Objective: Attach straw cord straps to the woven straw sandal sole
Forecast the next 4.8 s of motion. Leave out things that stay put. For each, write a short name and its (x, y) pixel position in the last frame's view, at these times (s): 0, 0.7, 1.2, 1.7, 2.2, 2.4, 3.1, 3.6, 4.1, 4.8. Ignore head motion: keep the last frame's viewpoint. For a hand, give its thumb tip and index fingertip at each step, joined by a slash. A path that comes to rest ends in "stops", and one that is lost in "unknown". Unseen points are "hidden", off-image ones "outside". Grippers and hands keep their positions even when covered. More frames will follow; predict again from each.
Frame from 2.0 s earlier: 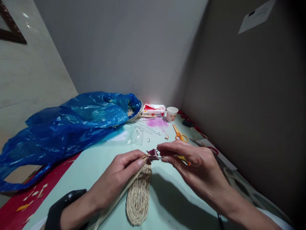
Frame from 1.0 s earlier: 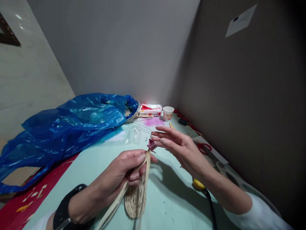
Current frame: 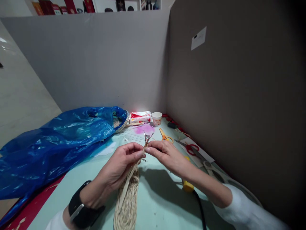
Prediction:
pink binder clip: (147, 139) (146, 142) (147, 141) (149, 138) (145, 139) (146, 139) (143, 145) (144, 144) (139, 145) (137, 144)
straw cord strands: (141, 158) (148, 160) (149, 158) (150, 157) (153, 161) (152, 158) (146, 167) (150, 160) (143, 162) (138, 161)
left hand: (149, 153)/(145, 152) (150, 159)/(145, 153) (149, 150)/(145, 153) (151, 152)/(151, 165) (151, 160)/(150, 170) (144, 145)/(145, 150) (143, 145)/(145, 151) (146, 146)/(145, 155) (143, 145)/(143, 151) (142, 144)/(143, 147)
right hand: (145, 147)/(153, 157) (146, 151)/(150, 159) (147, 151)/(153, 159) (149, 148)/(150, 158) (145, 146)/(146, 155) (147, 144)/(146, 157) (139, 156)/(142, 157) (145, 153)/(149, 161) (144, 153)/(146, 159) (140, 174)/(136, 175)

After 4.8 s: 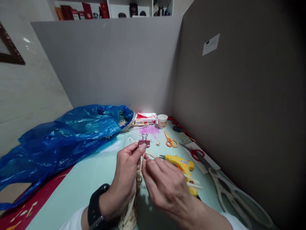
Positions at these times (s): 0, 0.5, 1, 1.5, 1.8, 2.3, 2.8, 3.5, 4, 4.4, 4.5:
pink binder clip: (144, 143) (152, 145) (156, 140) (158, 139) (160, 139) (151, 144) (148, 143) (145, 141) (144, 140) (151, 145) (154, 143)
straw cord strands: (144, 159) (146, 162) (148, 152) (155, 152) (161, 158) (154, 162) (148, 156) (147, 156) (142, 163) (152, 165) (154, 164)
left hand: (149, 143)/(149, 146) (153, 146)/(153, 146) (153, 149)/(152, 149) (151, 157)/(157, 160) (161, 171)/(165, 167) (158, 148)/(155, 151) (151, 143)/(151, 151) (152, 143)/(152, 148) (149, 139)/(151, 146) (158, 148)/(154, 142) (158, 149)/(155, 143)
right hand: (146, 171)/(141, 173) (146, 152)/(147, 156) (153, 144)/(157, 162) (155, 144)/(154, 155) (157, 142)/(152, 148) (151, 151)/(156, 162) (147, 153)/(152, 160) (150, 163)/(147, 167) (150, 155)/(148, 151) (154, 145)/(152, 150) (156, 141)/(155, 150)

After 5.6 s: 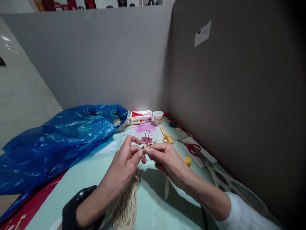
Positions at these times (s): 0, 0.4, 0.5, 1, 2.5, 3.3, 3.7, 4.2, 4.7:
pink binder clip: (147, 139) (155, 137) (155, 137) (150, 136) (140, 139) (146, 141) (147, 146) (149, 141) (159, 136)
straw cord strands: (143, 151) (148, 149) (149, 150) (149, 155) (141, 158) (145, 164) (143, 163) (143, 155) (149, 149)
left hand: (144, 150)/(142, 145) (143, 157)/(147, 164) (144, 162)/(150, 167) (148, 145)/(148, 148) (144, 144)/(144, 153) (148, 145)/(146, 146) (147, 145)/(147, 145) (144, 142)/(146, 143) (146, 152)/(147, 160)
right hand: (144, 148)/(148, 163) (149, 143)/(147, 153) (149, 143)/(146, 150) (148, 144)/(148, 157) (148, 156)/(147, 159) (143, 149)/(139, 148) (137, 161)/(134, 151) (141, 152)/(144, 154) (151, 143)/(151, 141)

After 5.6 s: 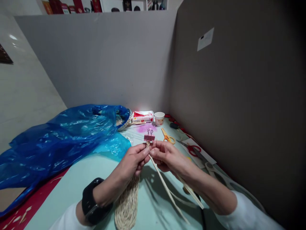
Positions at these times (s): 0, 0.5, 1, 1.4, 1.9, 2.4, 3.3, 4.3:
pink binder clip: (149, 137) (140, 136) (112, 122) (87, 148) (135, 177) (146, 162) (143, 159) (148, 171)
straw cord strands: (151, 157) (144, 152) (116, 146) (82, 174) (131, 205) (150, 189) (148, 184) (147, 202)
woven straw sandal sole: (128, 201) (128, 201) (128, 201) (123, 195) (121, 189) stops
left hand: (154, 148)/(149, 156) (145, 144)/(143, 155) (121, 134)/(123, 137) (92, 164)/(87, 169) (136, 191)/(135, 205) (151, 174)/(152, 177) (151, 175)/(152, 176) (150, 190)/(153, 199)
right hand: (147, 150)/(150, 154) (148, 154)/(148, 159) (150, 150)/(148, 153) (133, 180)/(132, 163) (145, 157)/(142, 159) (144, 153)/(144, 157) (144, 152)/(143, 156) (146, 158)/(149, 162)

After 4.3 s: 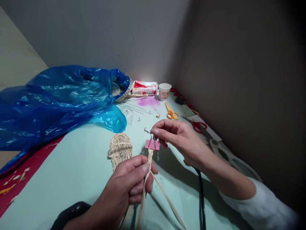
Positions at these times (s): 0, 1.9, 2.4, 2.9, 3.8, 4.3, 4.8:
pink binder clip: (153, 144) (144, 144) (143, 144) (146, 147) (142, 143) (145, 137) (148, 133)
straw cord strands: (149, 174) (143, 168) (141, 168) (143, 173) (141, 168) (147, 161) (150, 158)
left hand: (152, 163)/(155, 171) (145, 159)/(146, 168) (145, 159)/(145, 168) (146, 164)/(147, 173) (145, 157)/(144, 155) (149, 152)/(146, 152) (152, 147)/(153, 151)

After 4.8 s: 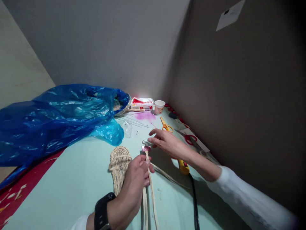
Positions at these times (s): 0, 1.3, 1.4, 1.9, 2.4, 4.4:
straw cord strands: (149, 170) (150, 167) (150, 167) (151, 169) (150, 165) (155, 173)
yellow hot glue gun: (183, 163) (183, 163) (183, 163) (181, 146) (179, 144) (179, 144)
left hand: (151, 159)/(152, 163) (151, 157)/(152, 158) (151, 157)/(152, 157) (153, 157)/(153, 158) (149, 156)/(149, 155) (154, 164)/(156, 166)
right hand: (149, 139)/(148, 139) (208, 111)/(200, 102) (195, 124)/(190, 125) (181, 144)/(179, 144) (147, 139)/(146, 142) (150, 146)/(149, 149)

